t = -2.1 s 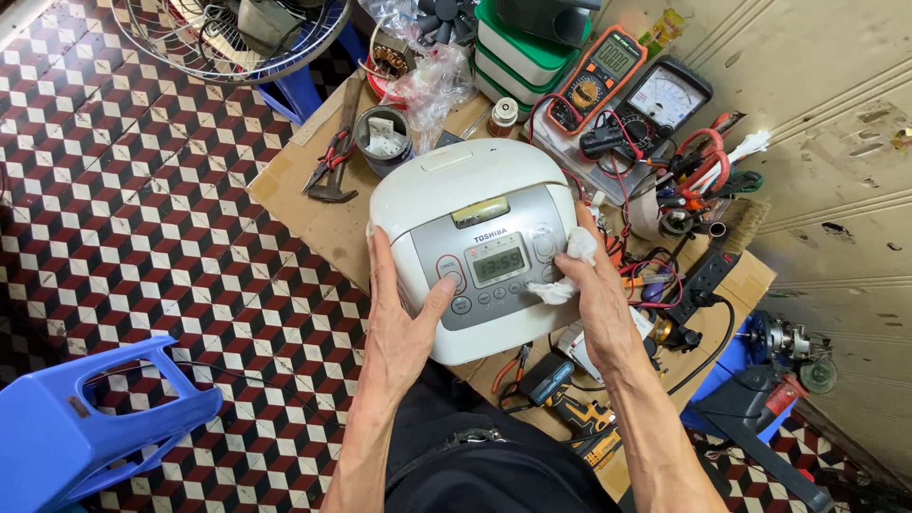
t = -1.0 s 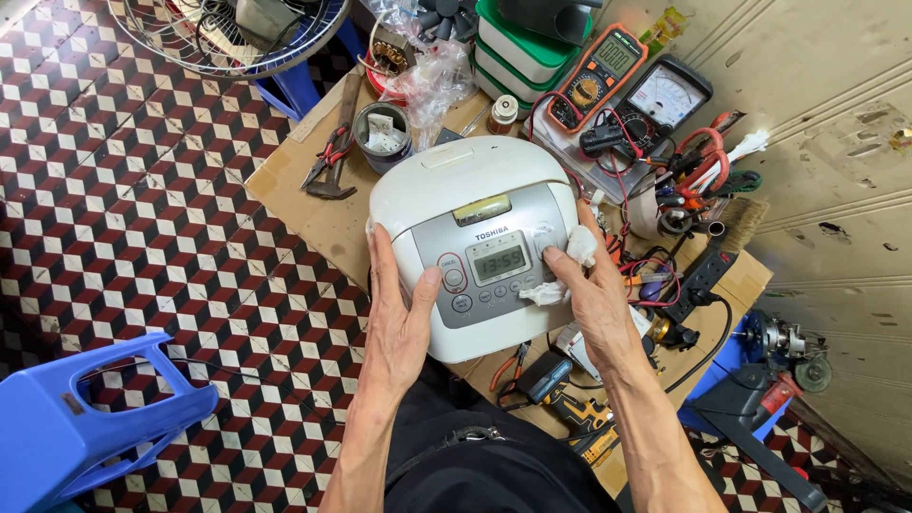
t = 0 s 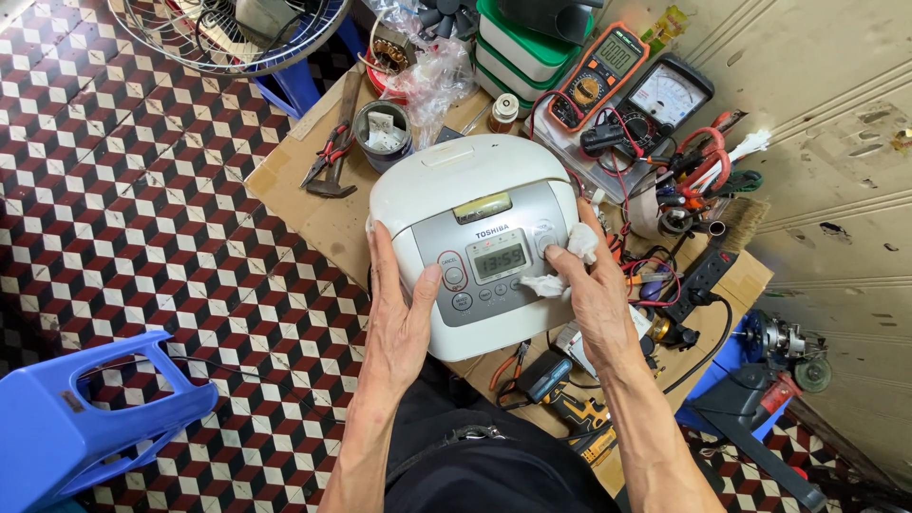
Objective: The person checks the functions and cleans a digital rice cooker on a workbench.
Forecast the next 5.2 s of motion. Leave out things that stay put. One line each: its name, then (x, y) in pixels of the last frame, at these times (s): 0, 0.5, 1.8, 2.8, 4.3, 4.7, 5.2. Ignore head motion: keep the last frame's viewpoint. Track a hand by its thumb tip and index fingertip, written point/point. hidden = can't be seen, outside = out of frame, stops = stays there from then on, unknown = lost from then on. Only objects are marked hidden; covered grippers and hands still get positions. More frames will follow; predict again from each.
left hand: (432, 270)/(376, 225) (432, 270)/(377, 225) (459, 285)/(376, 225) stops

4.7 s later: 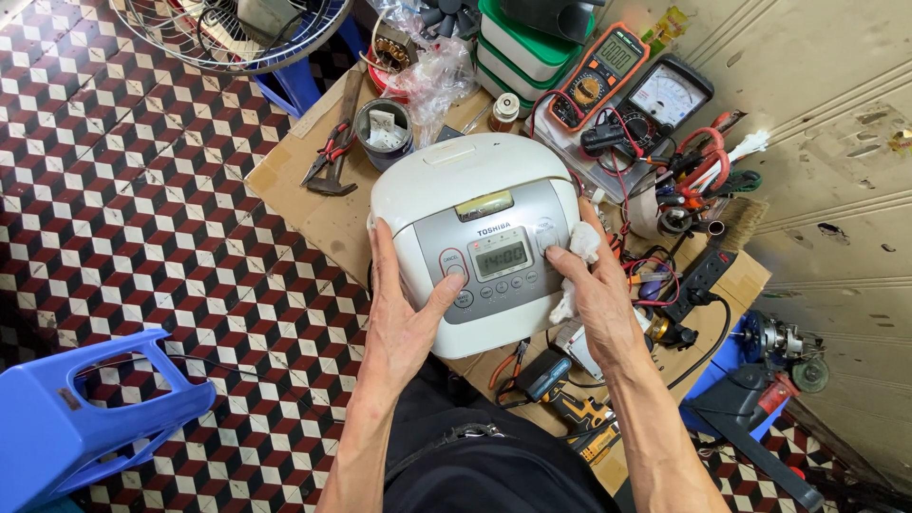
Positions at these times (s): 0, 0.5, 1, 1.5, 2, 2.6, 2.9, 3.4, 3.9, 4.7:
left hand: (460, 282)/(375, 221) (462, 281)/(376, 220) (462, 282)/(376, 220) (460, 282)/(377, 222) (459, 282)/(377, 222) (455, 280)/(377, 221) (455, 280)/(376, 221) (454, 279)/(377, 222) (455, 280)/(377, 221) (465, 304)/(374, 222)
right hand: (552, 254)/(575, 203) (550, 254)/(575, 201) (555, 253)/(574, 203) (572, 250)/(577, 209) (556, 256)/(576, 206) (562, 250)/(576, 205) stops

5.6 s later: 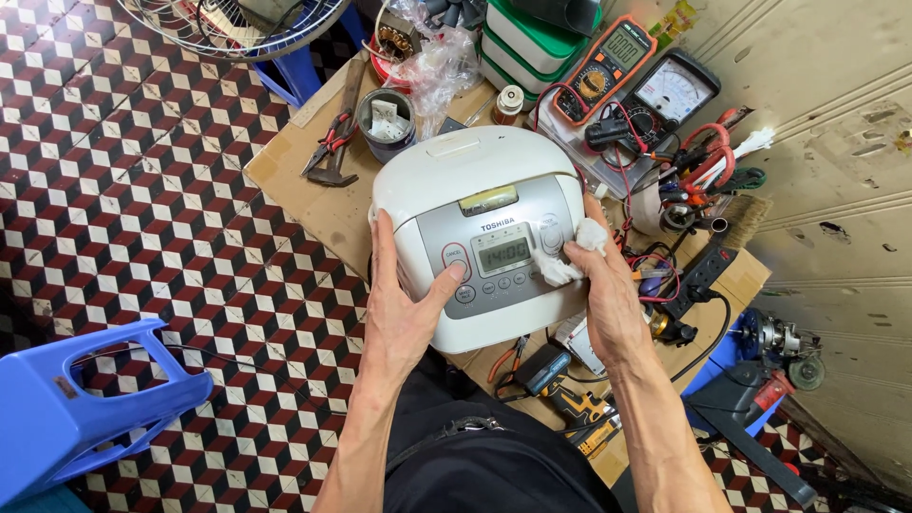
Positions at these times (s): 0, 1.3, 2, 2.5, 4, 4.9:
left hand: (460, 272)/(379, 211) (440, 259)/(373, 208) (445, 263)/(373, 209) stops
right hand: (570, 252)/(582, 199) (533, 277)/(583, 196) (563, 265)/(583, 201) (569, 267)/(585, 199) (519, 284)/(578, 193) (519, 284)/(578, 194)

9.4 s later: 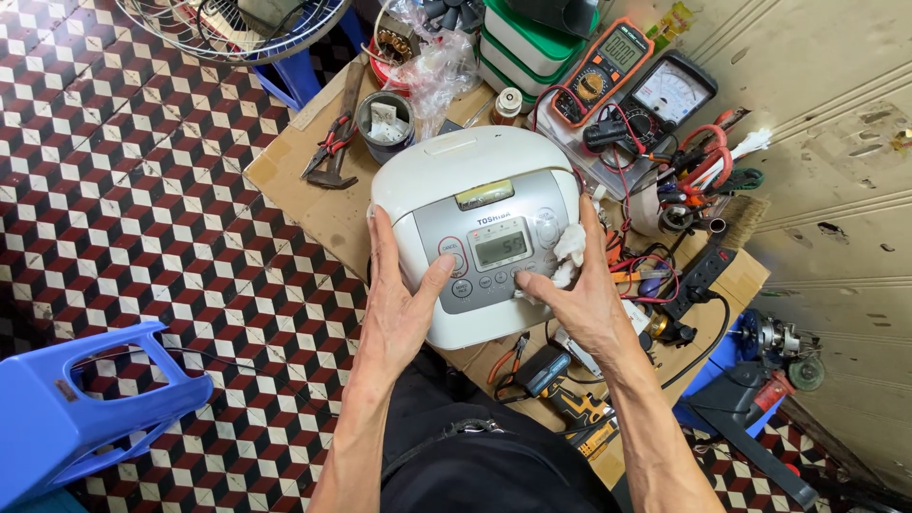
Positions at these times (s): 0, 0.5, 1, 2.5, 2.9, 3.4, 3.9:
crumpled white tissue: (569, 251) (573, 256) (572, 256) (585, 260) stops
right hand: (520, 281)/(583, 194) (532, 276)/(579, 194) (533, 274)/(581, 198) (556, 264)/(579, 200) (551, 262)/(584, 202) (550, 263)/(581, 202) (561, 266)/(584, 206)

